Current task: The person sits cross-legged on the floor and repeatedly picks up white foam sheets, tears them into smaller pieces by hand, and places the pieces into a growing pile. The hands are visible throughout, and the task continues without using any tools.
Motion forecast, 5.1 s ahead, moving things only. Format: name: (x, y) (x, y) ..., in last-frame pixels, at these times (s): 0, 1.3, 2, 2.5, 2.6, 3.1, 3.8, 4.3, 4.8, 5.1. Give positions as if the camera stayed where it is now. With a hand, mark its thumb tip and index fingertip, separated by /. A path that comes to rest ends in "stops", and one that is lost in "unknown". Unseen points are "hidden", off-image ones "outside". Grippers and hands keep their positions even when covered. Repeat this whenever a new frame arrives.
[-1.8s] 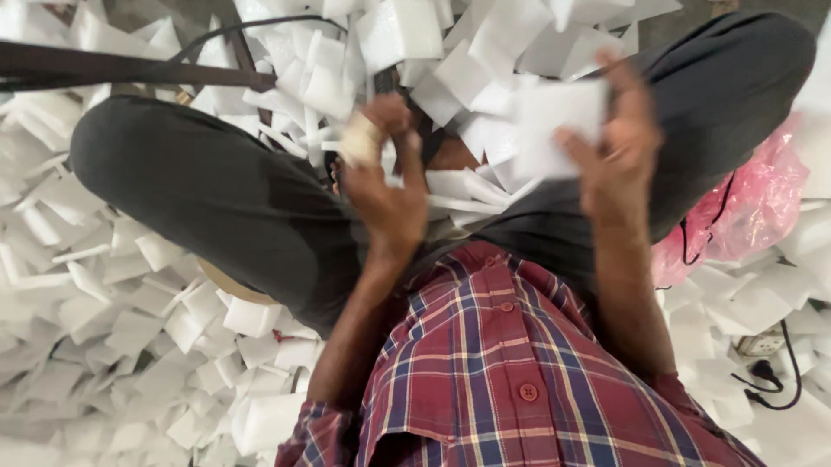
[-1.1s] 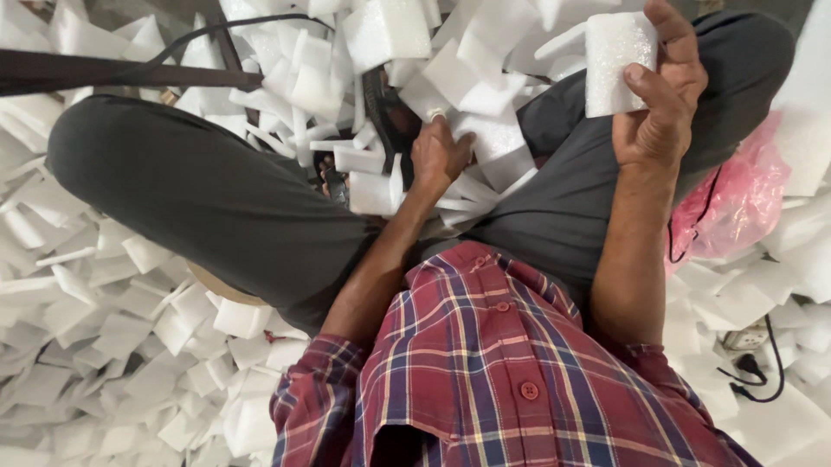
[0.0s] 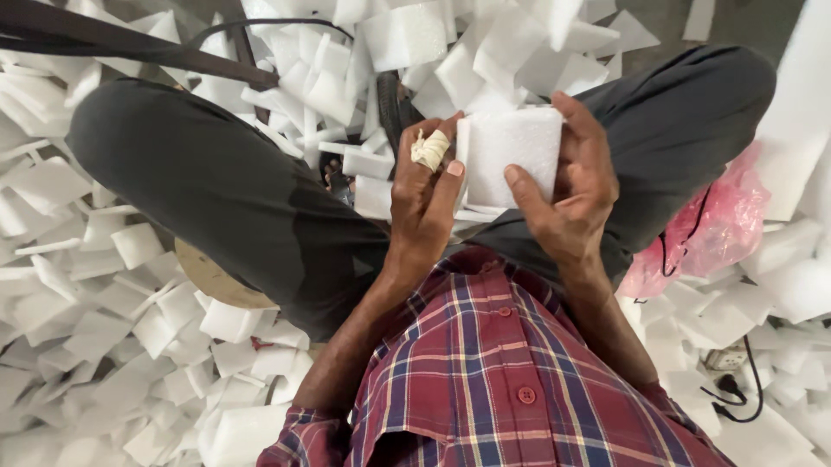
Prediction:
white L-shaped foam piece: (514, 156) (501, 153) (509, 101) outside outside (487, 111) (521, 152) (554, 160) (539, 149) (543, 157)
flat white foam square: (462, 161) (454, 148) (442, 108) outside outside (450, 112) (489, 147) (509, 153) (480, 128) (485, 141)
left hand: (460, 165)/(459, 124) (453, 168)/(449, 100) (335, 144)/(413, 36) outside outside (419, 118)/(436, 55) (457, 155)/(478, 92) (423, 174)/(483, 92) (486, 158)/(475, 82) (491, 172)/(479, 91)
right hand: (514, 168)/(562, 101) (493, 163)/(528, 97) (496, 117)/(537, 32) outside outside (471, 119)/(493, 59) (513, 158)/(534, 106) (559, 167)/(586, 103) (522, 216)/(550, 152) (543, 182)/(583, 106)

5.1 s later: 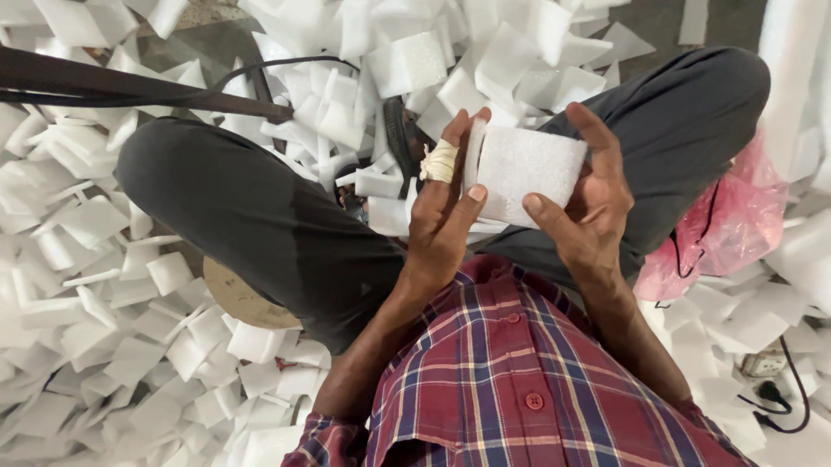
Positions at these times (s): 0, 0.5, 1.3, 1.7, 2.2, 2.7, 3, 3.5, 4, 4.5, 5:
white L-shaped foam piece: (530, 173) (527, 178) (513, 179) (511, 173) (500, 105) (470, 20) (500, 117) (517, 146) (512, 171) (491, 75) (482, 139)
flat white foam square: (474, 161) (473, 164) (465, 175) (463, 176) (445, 116) (423, 33) (459, 122) (483, 145) (478, 169) (440, 79) (430, 145)
left hand: (481, 190)/(464, 115) (479, 196)/(468, 125) (474, 200)/(455, 134) (417, 189)/(441, 133) (351, 141)/(416, 63) (372, 39)/outside (453, 127)/(438, 74) (504, 172)/(472, 117) (453, 171)/(473, 128) (376, 161)/(419, 88) (424, 158)/(419, 130)
right hand: (532, 196)/(566, 122) (519, 184)/(552, 139) (501, 170)/(524, 136) (496, 160)/(514, 124) (481, 92)/(495, 48) outside (476, 110)/(497, 76) (502, 147)/(521, 119) (520, 159)/(524, 125) (509, 76)/(524, 6) (490, 135)/(500, 87)

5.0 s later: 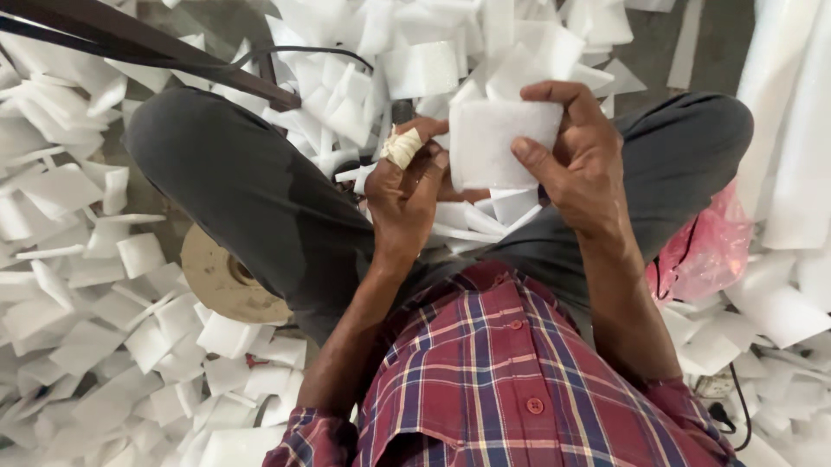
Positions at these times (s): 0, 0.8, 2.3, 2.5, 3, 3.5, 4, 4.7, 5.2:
white L-shaped foam piece: (506, 143) (509, 53) (500, 164) (494, 171) (494, 178) (486, 187) (516, 184) (513, 119) (527, 208)
flat white foam square: (454, 143) (446, 60) (458, 165) (455, 173) (453, 181) (444, 191) (471, 176) (464, 121) (482, 193)
left hand: (444, 156)/(443, 127) (443, 123)/(435, 85) (455, 228)/(445, 213) (454, 226)/(442, 207) (459, 228)/(447, 216) (446, 187)/(441, 162) (476, 174)/(470, 146) (456, 106)/(468, 71) (470, 167)/(503, 151)
right hand: (515, 139)/(530, 96) (517, 107)/(505, 110) (512, 217)/(502, 210) (502, 217)/(502, 208) (499, 220)/(501, 207) (497, 239)/(496, 223) (532, 167)/(543, 119) (536, 98)/(554, 49) (552, 194)/(567, 162)

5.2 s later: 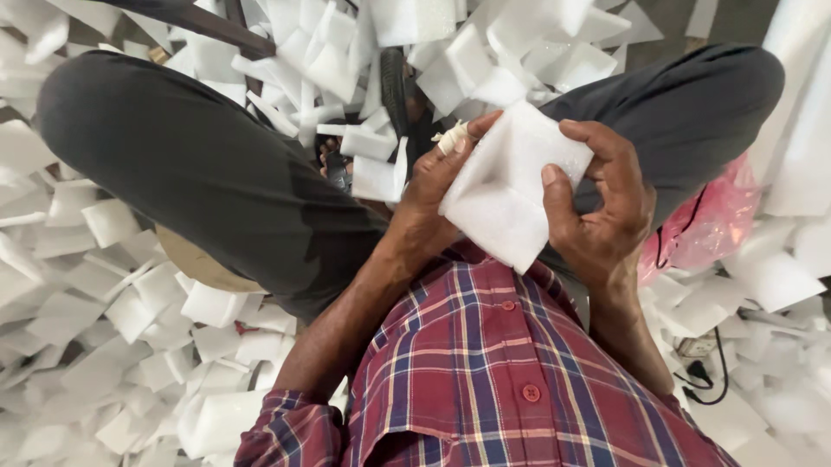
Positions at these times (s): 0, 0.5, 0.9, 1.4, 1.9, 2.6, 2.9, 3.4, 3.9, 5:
white L-shaped foam piece: (526, 184) (539, 187) (536, 176) (521, 167) hidden hidden hidden hidden hidden hidden
white L-shaped foam piece: hidden hidden hidden hidden (495, 47) (473, 63) (480, 94) (582, 22) (556, 48) (578, 53)
left hand: (463, 136)/(500, 117) (474, 155)/(505, 129) (471, 178)/(488, 142) (427, 190)/(433, 164) (309, 201)/(312, 176) (401, 81)/(409, 78) (447, 86)/(438, 70) (419, 93)/(416, 95) (445, 85)/(419, 98) (467, 48)/(459, 36)
right hand: (555, 168)/(575, 132) (567, 171)/(590, 129) (563, 158)/(585, 127) (540, 145)/(548, 108) (534, 62)/(522, 15) (481, 62)/(484, 53) (504, 70)/(506, 62) (601, 37)/outside (572, 44)/outside (582, 53)/(623, 10)

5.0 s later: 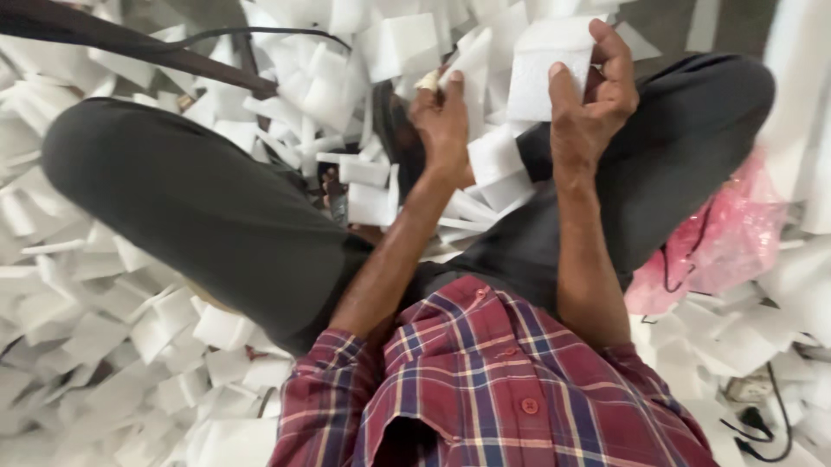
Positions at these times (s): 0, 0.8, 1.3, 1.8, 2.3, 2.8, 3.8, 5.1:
white L-shaped foam piece: (551, 70) (536, 63) (544, 60) (539, 59) (538, 74) (440, 112) (495, 149) (486, 148)
flat white foam square: (467, 71) (486, 79) (496, 79) (506, 78) (462, 99) (397, 118) (446, 150) (424, 167)
left hand: (455, 74)/(448, 64) (496, 75)/(488, 31) (491, 82)/(492, 38) (501, 86)/(503, 24) (457, 110)/(447, 54) (419, 133)/(420, 107) (463, 148)/(469, 133) (426, 164)/(417, 117)
right hand: (556, 70)/(589, 27) (524, 84)/(580, 18) (531, 81)/(583, 14) (583, 54)/(585, 36) (602, 76)/(601, 41) (533, 122)/(494, 112) (528, 188)/(523, 166) (481, 177)/(539, 98)

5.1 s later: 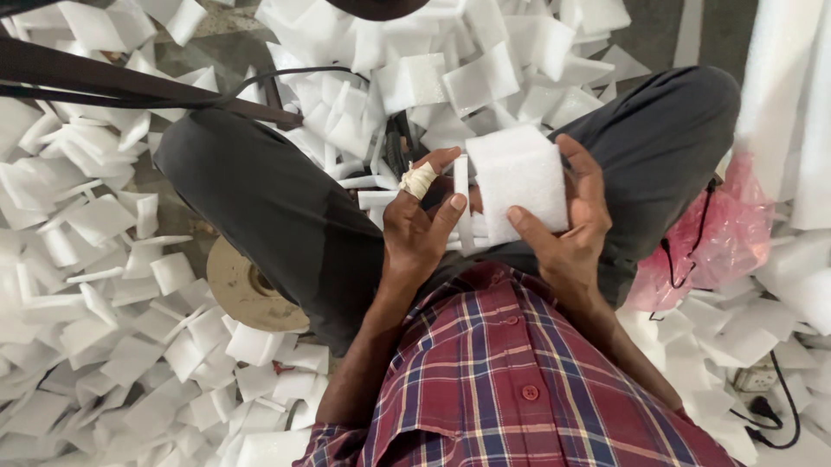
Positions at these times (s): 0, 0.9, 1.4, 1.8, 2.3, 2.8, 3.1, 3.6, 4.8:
white L-shaped foam piece: (519, 184) (501, 186) (493, 185) (491, 164) (487, 30) (479, 82) (492, 147) (514, 179) (517, 187)
flat white foam square: (462, 201) (455, 195) (454, 183) (447, 177) (431, 45) (439, 91) (460, 151) (469, 181) (467, 176)
left hand: (464, 199)/(455, 158) (465, 212)/(447, 158) (466, 205)/(459, 176) (378, 183)/(436, 126) (321, 55)/outside (391, 89)/(423, 43) (431, 152)/(443, 110) (393, 194)/(459, 131) (471, 210)/(457, 142)
right hand: (515, 209)/(565, 140) (495, 218)/(538, 151) (489, 209)/(524, 144) (482, 185)/(517, 122) (469, 48)/outside (461, 104)/(497, 21) (475, 164)/(507, 104) (508, 206)/(546, 128) (513, 178)/(531, 147)

